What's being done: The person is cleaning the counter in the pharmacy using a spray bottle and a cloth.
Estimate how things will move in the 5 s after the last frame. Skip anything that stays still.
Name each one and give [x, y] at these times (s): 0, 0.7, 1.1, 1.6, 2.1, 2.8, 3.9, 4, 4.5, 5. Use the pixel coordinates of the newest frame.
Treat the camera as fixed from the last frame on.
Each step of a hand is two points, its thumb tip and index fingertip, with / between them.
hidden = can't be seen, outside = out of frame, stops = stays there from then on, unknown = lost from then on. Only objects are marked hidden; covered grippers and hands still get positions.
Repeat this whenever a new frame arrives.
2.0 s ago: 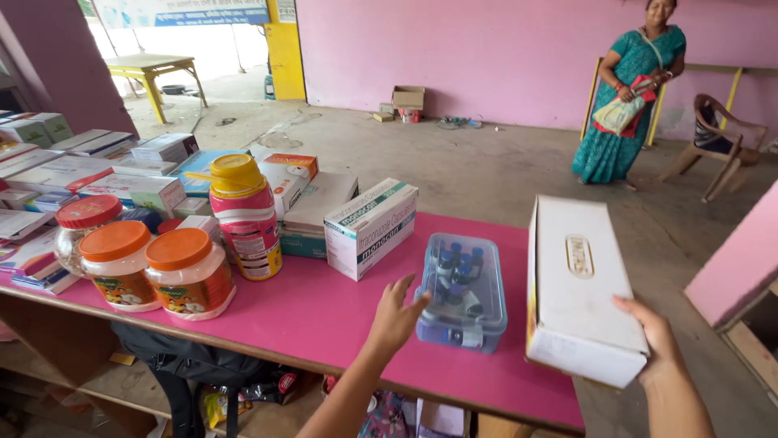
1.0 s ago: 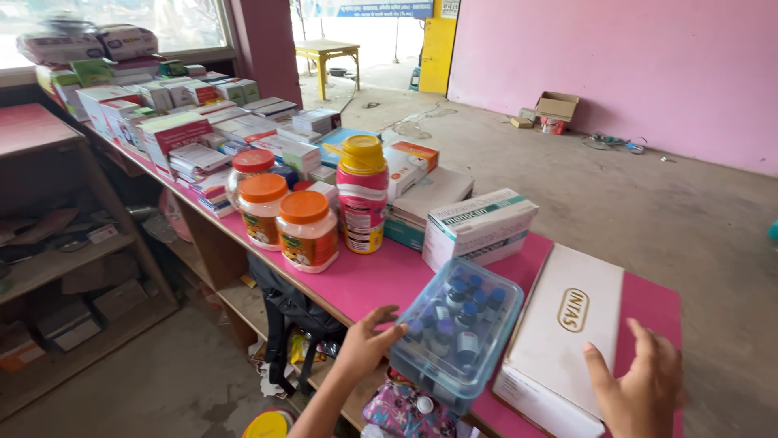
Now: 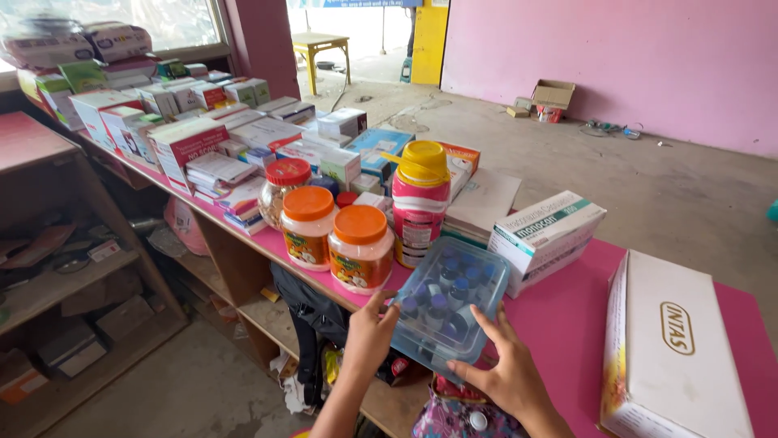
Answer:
white INTAS box: [672, 353] [672, 353] [672, 353] [672, 353] [672, 353] [590, 151] [501, 150] [502, 147] [506, 162] [497, 163]
clear blue plastic container of vials: [447, 304] [451, 285] stops
white and teal Monocon medicine boxes: [547, 241] [547, 241] [562, 235] [549, 207] [551, 215] stops
left hand: [397, 304]/[393, 291] [456, 279]/[438, 255] [551, 266]/[496, 210] [560, 242]/[507, 208] unknown
right hand: [451, 364]/[475, 300] [572, 286]/[598, 248] [603, 223]/[601, 233] [558, 200]/[544, 219] [667, 347]/[679, 317] [620, 136]/[618, 124] [501, 166]/[503, 155] [496, 171]/[499, 162] [538, 133]/[547, 143] [520, 142]/[529, 142]

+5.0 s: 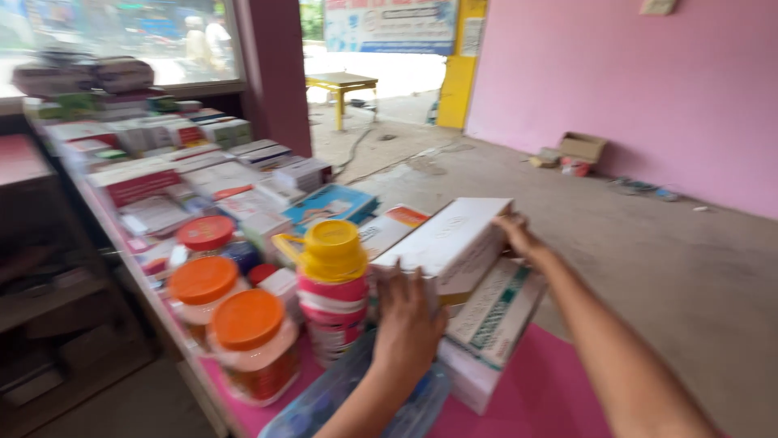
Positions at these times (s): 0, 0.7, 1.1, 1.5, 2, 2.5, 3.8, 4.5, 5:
white INTAS box: [445, 249] [446, 261] [443, 265] [461, 254] stops
left hand: [443, 312]/[413, 268] [446, 336]/[421, 289] [415, 344]/[398, 309] [238, 398]/[217, 371] outside unknown
right hand: [491, 219]/[509, 217] [490, 229]/[519, 225] [478, 256]/[486, 243] [288, 354]/[291, 350] outside outside outside unknown

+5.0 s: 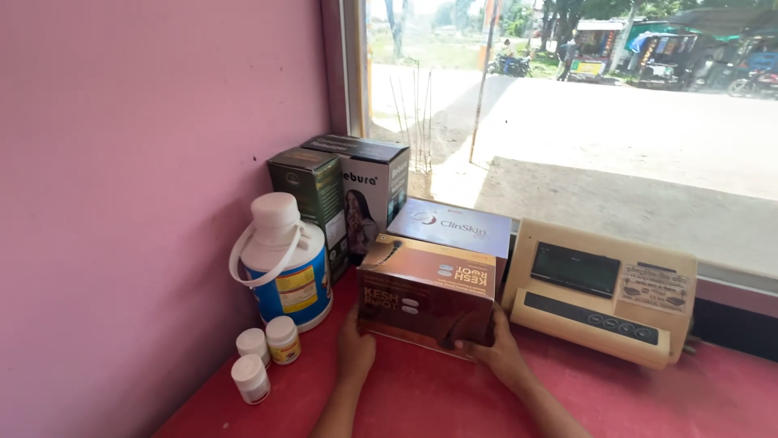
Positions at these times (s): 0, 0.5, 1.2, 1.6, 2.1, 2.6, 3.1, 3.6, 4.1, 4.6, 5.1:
brown Kesh Root box: [428, 296] [562, 376] hidden hidden hidden hidden hidden hidden hidden hidden hidden
left hand: [369, 333]/[365, 298] [458, 376]/[461, 344] unknown
right hand: [461, 343]/[486, 296] outside/[618, 376] unknown

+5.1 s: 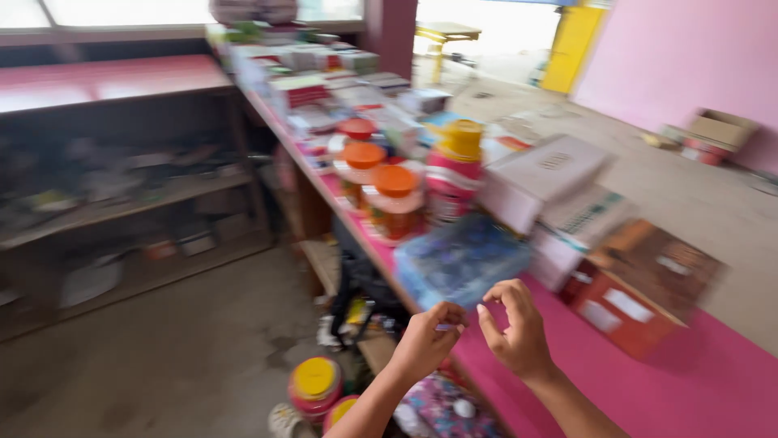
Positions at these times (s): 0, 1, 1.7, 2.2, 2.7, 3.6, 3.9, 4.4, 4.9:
left hand: [460, 327]/[460, 311] outside outside outside outside outside outside outside outside
right hand: [482, 306]/[489, 300] outside outside outside outside outside outside outside outside

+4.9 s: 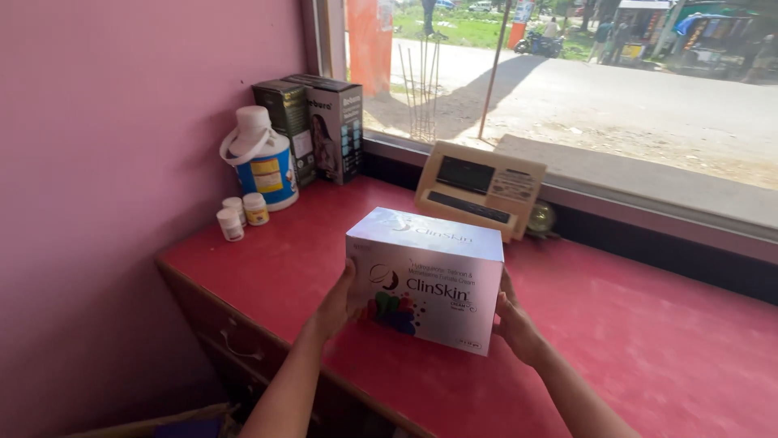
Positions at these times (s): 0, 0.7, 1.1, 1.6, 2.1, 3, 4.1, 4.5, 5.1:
pink ClinSkin box: [424, 280] outside hidden hidden hidden hidden hidden hidden hidden
left hand: [345, 262]/[369, 271] outside unknown

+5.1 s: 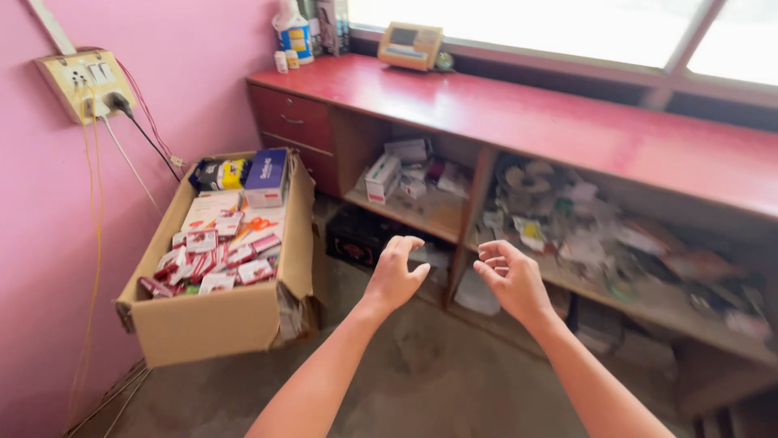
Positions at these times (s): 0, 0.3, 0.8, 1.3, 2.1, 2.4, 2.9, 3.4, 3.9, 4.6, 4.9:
pair of small white pill bottles with red-striped labels: [281, 62] [281, 62] [281, 62] [281, 62] [283, 66] [292, 68] [390, 62] [543, 108] [747, 275] hidden hidden
small white pill bottle with yellow label: [292, 60] [292, 60] [292, 60] [292, 60] [293, 55] [305, 59] [407, 62] [579, 147] [769, 417] hidden hidden
left hand: [426, 265]/[420, 242] [384, 187]/[378, 173] [336, 102]/[330, 98] [301, 80]/[292, 76] [294, 74]/[281, 63] [298, 71]/[294, 70] [395, 65]/[398, 64] [551, 113]/[579, 120] [773, 308]/outside unknown
right hand: [479, 264]/[481, 249] [426, 182]/[431, 170] [380, 99]/[384, 93] [338, 72]/[339, 71] [294, 71]/[298, 61] [308, 73]/[308, 68] [414, 70]/[414, 73] [578, 147]/[587, 154] [755, 397]/[777, 421] unknown

